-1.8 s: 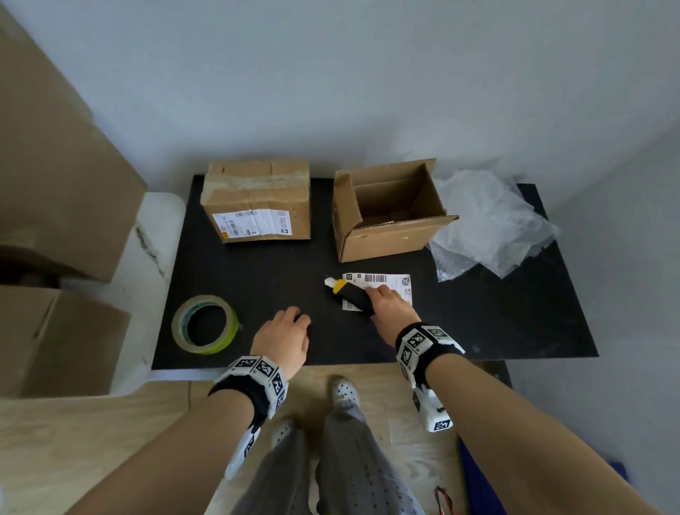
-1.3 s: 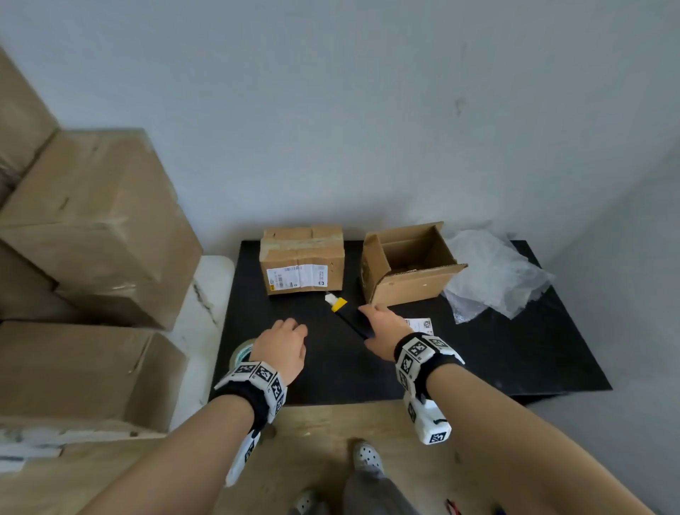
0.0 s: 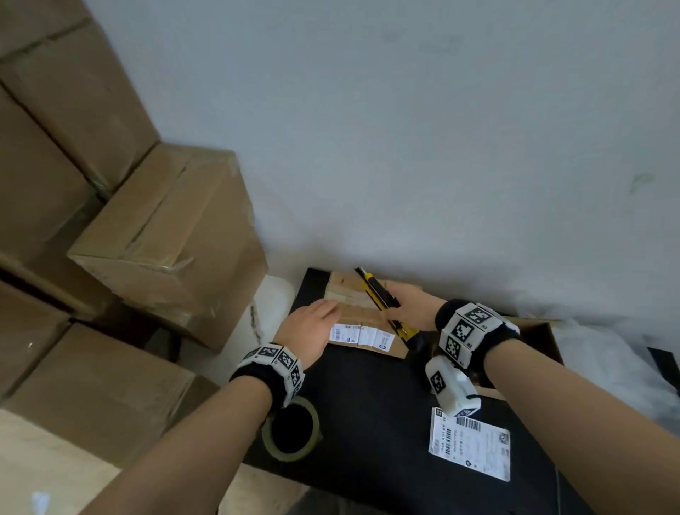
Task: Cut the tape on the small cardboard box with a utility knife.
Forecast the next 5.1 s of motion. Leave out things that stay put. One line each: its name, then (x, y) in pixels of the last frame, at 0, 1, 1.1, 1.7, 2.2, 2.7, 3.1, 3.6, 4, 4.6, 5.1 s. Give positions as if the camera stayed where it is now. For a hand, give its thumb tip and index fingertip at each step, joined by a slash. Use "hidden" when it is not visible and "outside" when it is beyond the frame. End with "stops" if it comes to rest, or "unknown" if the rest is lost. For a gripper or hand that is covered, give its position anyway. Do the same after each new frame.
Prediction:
yellow and black utility knife: (390, 310) (359, 301) (359, 301) (363, 299) (387, 303) (420, 303) (449, 308) (455, 295) (450, 309) (415, 334) (410, 347)
small taped cardboard box: (364, 315) (368, 318) (369, 318) (366, 318) (367, 316) (367, 315) (367, 315) (371, 317) (360, 316) (338, 314) (338, 314)
left hand: (327, 326)/(343, 301) (316, 354)/(334, 329) (318, 348)/(335, 323) (323, 330)/(340, 310) (322, 328)/(340, 311) (321, 331)/(336, 316) (330, 322)/(344, 310) (371, 336)/(372, 296) (356, 339)/(367, 279) (336, 336)/(350, 282) (335, 334)/(351, 283)
right hand: (380, 313)/(382, 305) (372, 304)/(358, 290) (372, 304)/(358, 291) (375, 310)/(368, 297) (402, 299)/(393, 294) (441, 301)/(432, 299) (472, 302)/(458, 299) (468, 306)/(460, 294) (441, 306)/(442, 283) (411, 338)/(414, 309) (408, 352)/(408, 322)

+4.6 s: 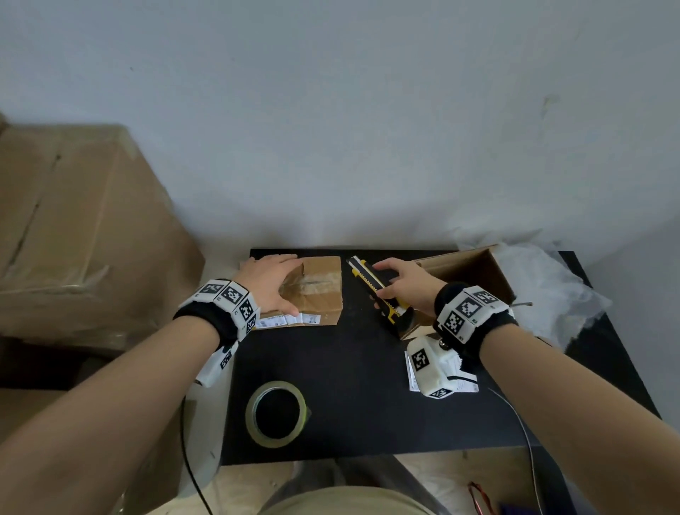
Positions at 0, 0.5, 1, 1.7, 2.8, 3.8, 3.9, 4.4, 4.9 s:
yellow and black utility knife: (378, 290) (377, 303) (375, 303) (373, 303) (373, 303) (378, 311) (381, 312) (378, 314) (370, 317)
left hand: (301, 312)/(302, 254) (299, 311)/(302, 254) (298, 310)/(302, 254) (299, 310)/(302, 255) (286, 308)/(292, 257) (277, 302)/(331, 289) (271, 304)/(328, 283) (296, 314)/(301, 251) (292, 309)/(296, 250)
right hand: (376, 295)/(372, 266) (376, 309)/(369, 279) (374, 306)/(367, 278) (371, 305)/(365, 277) (370, 306)/(370, 280) (375, 314)/(378, 288) (378, 314)/(380, 289) (377, 316)/(378, 287) (369, 320)/(368, 291)

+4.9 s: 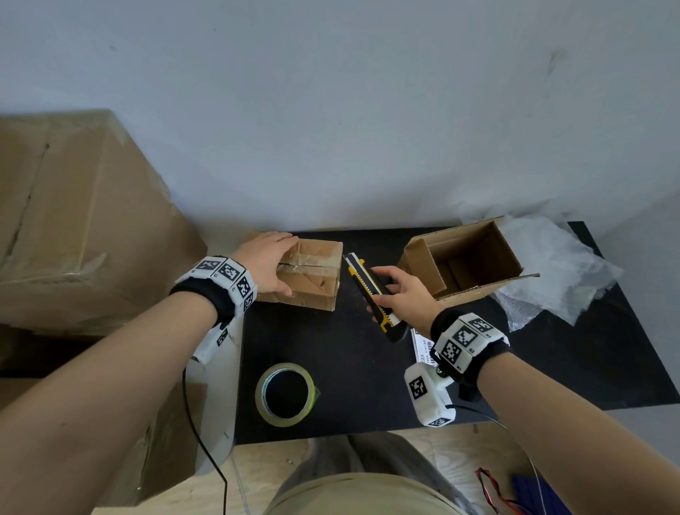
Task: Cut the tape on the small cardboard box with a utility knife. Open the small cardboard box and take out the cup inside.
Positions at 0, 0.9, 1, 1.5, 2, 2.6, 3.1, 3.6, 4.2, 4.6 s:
yellow and black utility knife: (374, 295) (378, 296) (378, 300) (399, 316) (352, 355) (341, 360) stops
small taped cardboard box: (297, 273) (296, 273) (296, 273) (306, 271) (301, 273) (300, 273) (299, 274) (309, 270) (310, 270) (312, 265)
left hand: (295, 291)/(296, 232) (302, 289)/(297, 234) (302, 289)/(296, 233) (316, 286)/(302, 233) (281, 298)/(290, 280) (275, 300)/(287, 286) (267, 315)/(290, 285) (288, 289)/(310, 263) (284, 292)/(307, 265) (288, 299)/(307, 281)
right hand: (373, 299)/(371, 270) (377, 298)/(366, 270) (378, 301)/(367, 272) (399, 322)/(395, 296) (356, 358)/(353, 344) (346, 357)/(345, 344) (327, 301)/(310, 274) (329, 265)/(327, 254) (328, 243)/(327, 233) (347, 223)/(343, 226)

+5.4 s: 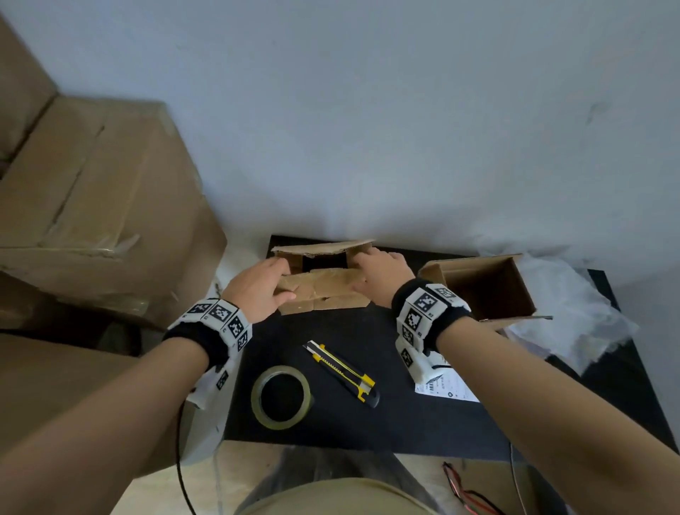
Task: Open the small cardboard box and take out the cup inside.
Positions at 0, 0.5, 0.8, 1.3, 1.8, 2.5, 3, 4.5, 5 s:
small taped cardboard box: (323, 278) (325, 278) (325, 282) (326, 278) (325, 276) (325, 279) (325, 278) (302, 265) (302, 265)
clear cup with handle: (320, 274) (320, 274) (320, 274) (320, 274) (320, 274) (304, 264) (313, 263) (513, 287) (501, 295)
left hand: (297, 290)/(289, 277) (295, 287)/(289, 298) (300, 310)/(314, 279) (301, 315)/(303, 286) (300, 309)/(288, 275) (294, 305)/(279, 265) (302, 298)/(286, 229) (509, 299)/(484, 244) (455, 309)/(446, 300)
right hand: (348, 280)/(352, 266) (347, 292)/(361, 269) (350, 305)/(345, 271) (347, 304)/(345, 282) (325, 272)/(316, 254) (328, 261)/(327, 256) (341, 250)/(338, 243) (545, 282)/(539, 271) (518, 289)/(510, 276)

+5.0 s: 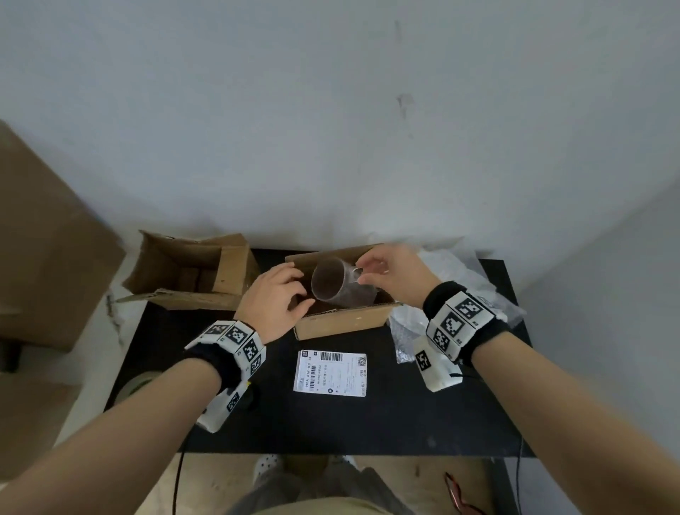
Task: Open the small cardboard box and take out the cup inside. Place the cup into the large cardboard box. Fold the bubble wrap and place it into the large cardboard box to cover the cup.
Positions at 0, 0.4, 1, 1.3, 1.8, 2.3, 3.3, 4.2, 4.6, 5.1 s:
large open cardboard box: (342, 295) (334, 295) (335, 299) (333, 298) (335, 303) (319, 293) stops
clear cup with handle: (342, 284) (328, 299) (330, 309) (332, 302) stops
bubble wrap sheet: (459, 287) (459, 287) (459, 287) (459, 287) (459, 287) (459, 287) (459, 287) (448, 290) (468, 268) (367, 277)
left hand: (310, 301)/(307, 293) (316, 319)/(314, 295) (312, 328)/(304, 299) (311, 329)/(303, 294) (299, 325)/(287, 286) (296, 311)/(283, 272) (447, 316)/(449, 292) (446, 295)/(451, 291) (470, 240)/(465, 240) (379, 223)/(384, 229)
right hand: (357, 276)/(355, 264) (341, 296)/(335, 290) (333, 305)/(325, 300) (358, 311)/(352, 297) (359, 327)/(386, 300) (340, 308)/(363, 277) (463, 320)/(469, 298) (452, 316)/(463, 288) (470, 258)/(481, 240) (395, 286)/(399, 249)

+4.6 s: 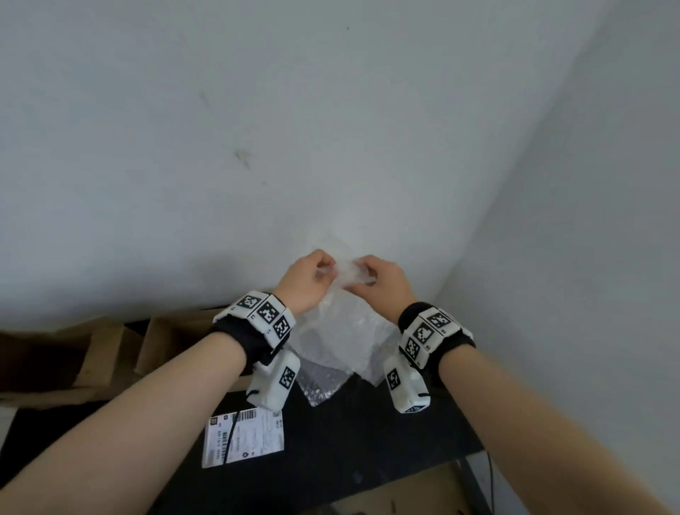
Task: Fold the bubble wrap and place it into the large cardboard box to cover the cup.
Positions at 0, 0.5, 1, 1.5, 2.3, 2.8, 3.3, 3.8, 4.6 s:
bubble wrap sheet: (342, 292) (235, 326) (186, 339) (173, 321) (129, 339) (131, 329) (155, 313) (162, 318) (145, 283)
left hand: (334, 267)/(333, 267) (228, 273)/(230, 278) (111, 274)/(153, 283) (138, 337)/(142, 320) (110, 292)/(121, 281) (94, 297)/(118, 266) (87, 288)/(78, 290) (142, 306)/(145, 270) (118, 268)/(128, 266)
right hand: (340, 283)/(350, 263) (266, 328)/(273, 290) (207, 332)/(229, 312) (179, 343)/(238, 305) (199, 277)/(221, 299) (171, 284)/(157, 294) (210, 276)/(218, 263) (191, 275)/(193, 271) (185, 297)/(193, 287)

